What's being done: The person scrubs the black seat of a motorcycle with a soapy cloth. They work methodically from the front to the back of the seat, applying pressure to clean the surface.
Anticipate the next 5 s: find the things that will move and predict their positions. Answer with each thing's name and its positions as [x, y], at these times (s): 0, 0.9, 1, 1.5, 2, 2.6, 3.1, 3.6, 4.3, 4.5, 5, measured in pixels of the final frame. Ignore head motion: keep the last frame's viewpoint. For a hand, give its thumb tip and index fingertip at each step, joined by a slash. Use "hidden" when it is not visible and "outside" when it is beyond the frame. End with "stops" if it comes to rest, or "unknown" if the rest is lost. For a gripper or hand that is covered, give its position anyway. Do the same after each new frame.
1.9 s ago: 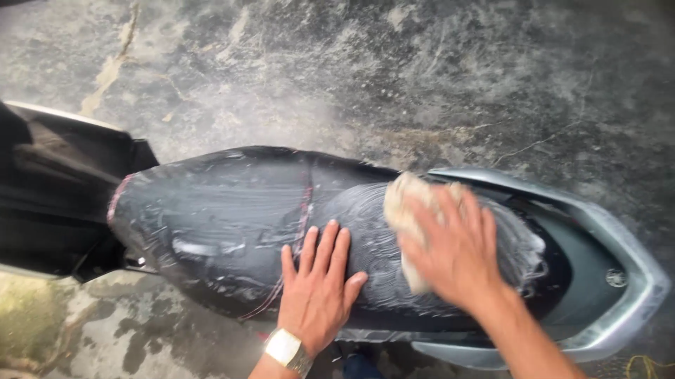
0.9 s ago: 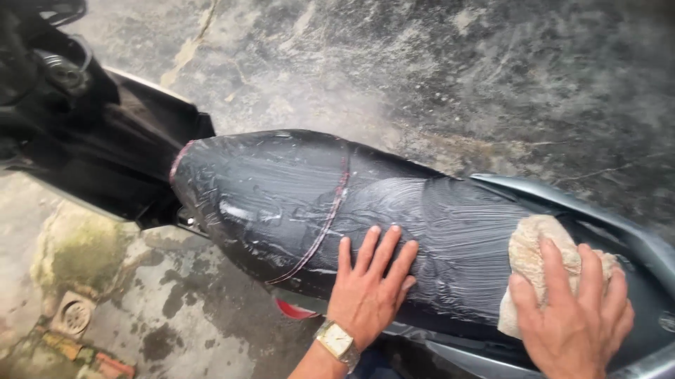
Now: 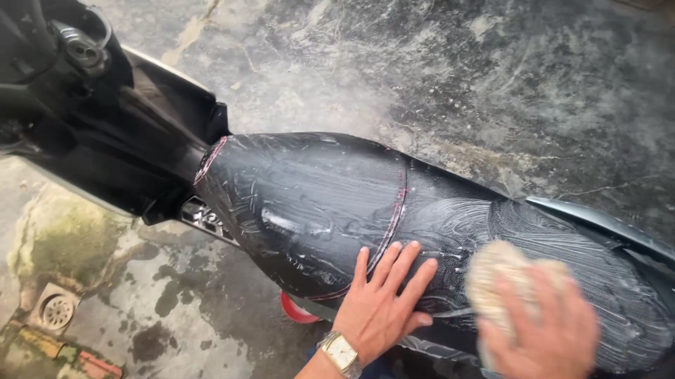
beige soapy cloth: [512, 295] [427, 267] [439, 279] [471, 300] [615, 316] [535, 266] [643, 336] [428, 178] [310, 178] [409, 186] [244, 138]
left hand: [428, 323]/[433, 263] [380, 321]/[393, 260] [374, 318]/[392, 257] [375, 313]/[371, 248] [354, 303]/[350, 242] [466, 267]/[463, 228] outside/[673, 293] [463, 163]/[435, 149] [351, 165]/[333, 150] [458, 195]/[451, 170] [265, 108]/[256, 122]
right hand: [486, 313]/[499, 276] [401, 307]/[401, 268] [430, 323]/[424, 278] [442, 336]/[434, 297] [555, 330]/[580, 293] [505, 291]/[522, 251] [674, 365]/outside [561, 282]/[605, 260] [480, 260]/[526, 235] [474, 253]/[523, 230] [474, 247]/[522, 229]

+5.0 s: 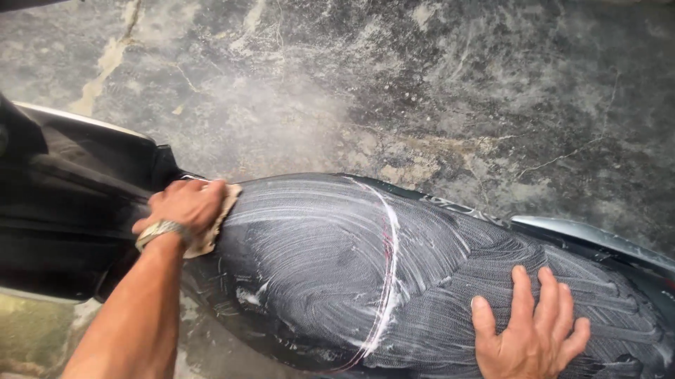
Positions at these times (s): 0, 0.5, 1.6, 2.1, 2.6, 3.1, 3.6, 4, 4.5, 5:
beige soapy cloth: [202, 216] [294, 274] [203, 283] [281, 324] [336, 341] [292, 322] [180, 253] [426, 266] [422, 315] [461, 327]
left hand: [221, 181]/[213, 190] [316, 277]/[299, 240] [206, 283]/[173, 286] [296, 323]/[248, 322] [356, 340]/[304, 340] [327, 318]/[267, 331] [186, 231]/[156, 241] [469, 293]/[456, 241] [446, 336]/[432, 278] [495, 350]/[456, 287]
right hand: [477, 299]/[521, 270] [481, 303]/[521, 272] [479, 303]/[519, 274] [477, 304]/[517, 275] [483, 307]/[527, 281] [518, 326]/[552, 288] [516, 314]/[549, 282] [521, 319]/[548, 283] [526, 319]/[550, 285] [536, 322]/[553, 284]

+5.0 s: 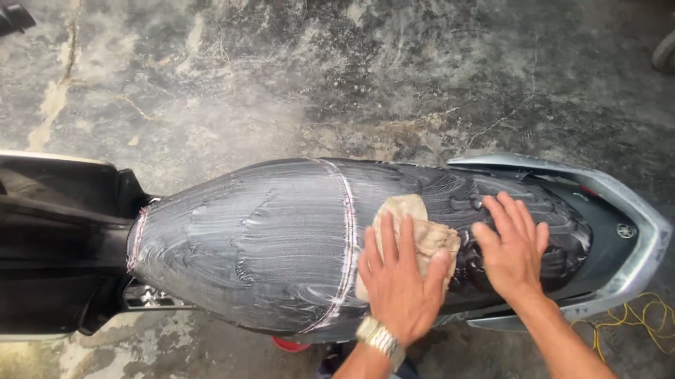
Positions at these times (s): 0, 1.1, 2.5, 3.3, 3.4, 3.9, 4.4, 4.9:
beige soapy cloth: [409, 244] [528, 201] [537, 246] [545, 223] [532, 208] [608, 191] [638, 255] [623, 241]
left hand: [436, 252]/[401, 215] [393, 238]/[343, 209] [374, 243]/[343, 216] [442, 239]/[373, 212] [485, 244]/[408, 202] [528, 253]/[453, 196] [524, 255]/[455, 198] [517, 256]/[451, 200]
right hand: [471, 231]/[481, 200] [491, 197]/[508, 179] [522, 266]/[514, 233] [541, 226]/[534, 193] [518, 216]/[514, 189] [591, 187]/[586, 159] [629, 244]/[656, 212] [601, 250]/[605, 225]

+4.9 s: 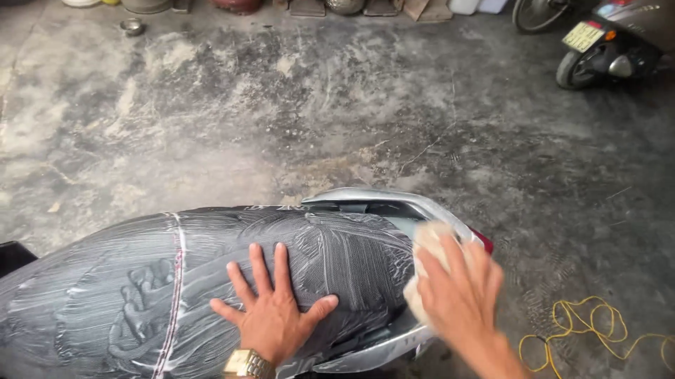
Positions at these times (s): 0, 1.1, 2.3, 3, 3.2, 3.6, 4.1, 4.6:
beige soapy cloth: [437, 268] [431, 252] [391, 276] [332, 304] [351, 293] [335, 285] [342, 273] [282, 300]
left hand: [338, 296]/[278, 246] [339, 299]/[281, 248] [213, 316]/[173, 272] [198, 327]/[154, 278] [203, 328]/[157, 278] [207, 327]/[160, 278] [203, 328]/[159, 278] [243, 303]/[229, 275]
right hand: [422, 279]/[419, 254] [430, 252]/[429, 229] [365, 276]/[395, 248] [290, 324]/[314, 278] [309, 293]/[339, 266] [295, 293]/[321, 254] [305, 275]/[340, 245] [264, 317]/[269, 276]

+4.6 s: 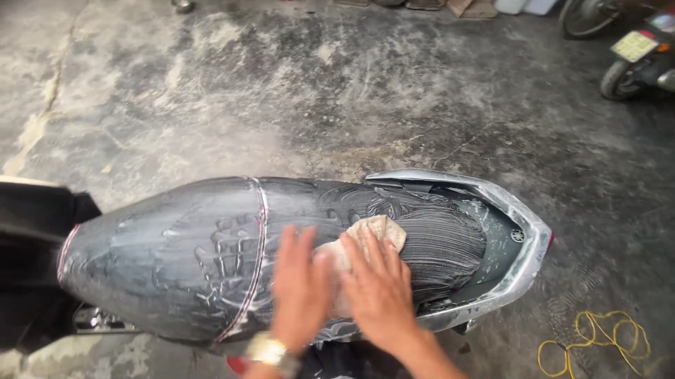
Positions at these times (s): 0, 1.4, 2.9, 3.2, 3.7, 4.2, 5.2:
beige soapy cloth: [361, 258] [305, 204] [238, 287] [266, 298] [145, 275] [219, 193] [162, 272]
left hand: [326, 257]/[309, 232] [354, 185]/[334, 176] [252, 288]/[216, 285] [285, 289]/[241, 287] [167, 263]/[134, 258] [238, 178]/[234, 182] [175, 267]/[145, 250]
right hand: [345, 271]/[348, 236] [429, 228]/[442, 201] [434, 229]/[451, 201] [434, 230]/[451, 203] [370, 241]/[393, 213] [375, 243]/[396, 213] [379, 241]/[399, 212]

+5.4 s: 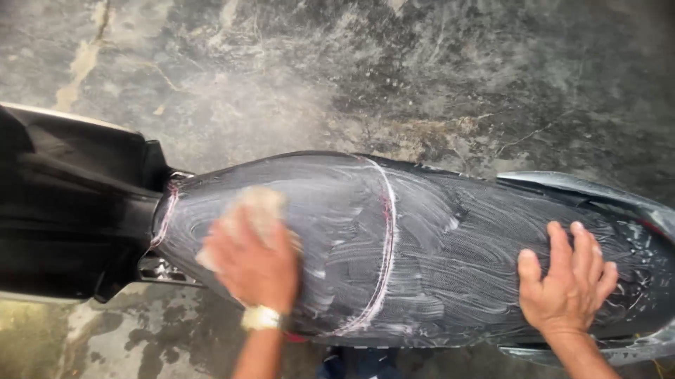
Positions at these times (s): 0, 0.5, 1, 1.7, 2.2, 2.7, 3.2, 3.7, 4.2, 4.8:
beige soapy cloth: [249, 232] [350, 228] [418, 234] [624, 259] [485, 206] [619, 253] [569, 197] outside [667, 311] outside
left hand: [280, 226]/[254, 212] [383, 234]/[358, 203] [457, 240]/[422, 203] [425, 255]/[371, 232] [474, 267]/[387, 236] [473, 266]/[391, 238] [527, 295]/[443, 233] [530, 289]/[447, 229] [536, 293]/[461, 236] [542, 297]/[466, 238]
right hand: [527, 256]/[555, 225] [527, 253]/[557, 225] [531, 257]/[560, 229] [586, 247]/[607, 225] [472, 193]/[471, 179] [609, 251]/[622, 222] [561, 194]/[556, 175] outside [657, 300]/[664, 270] outside

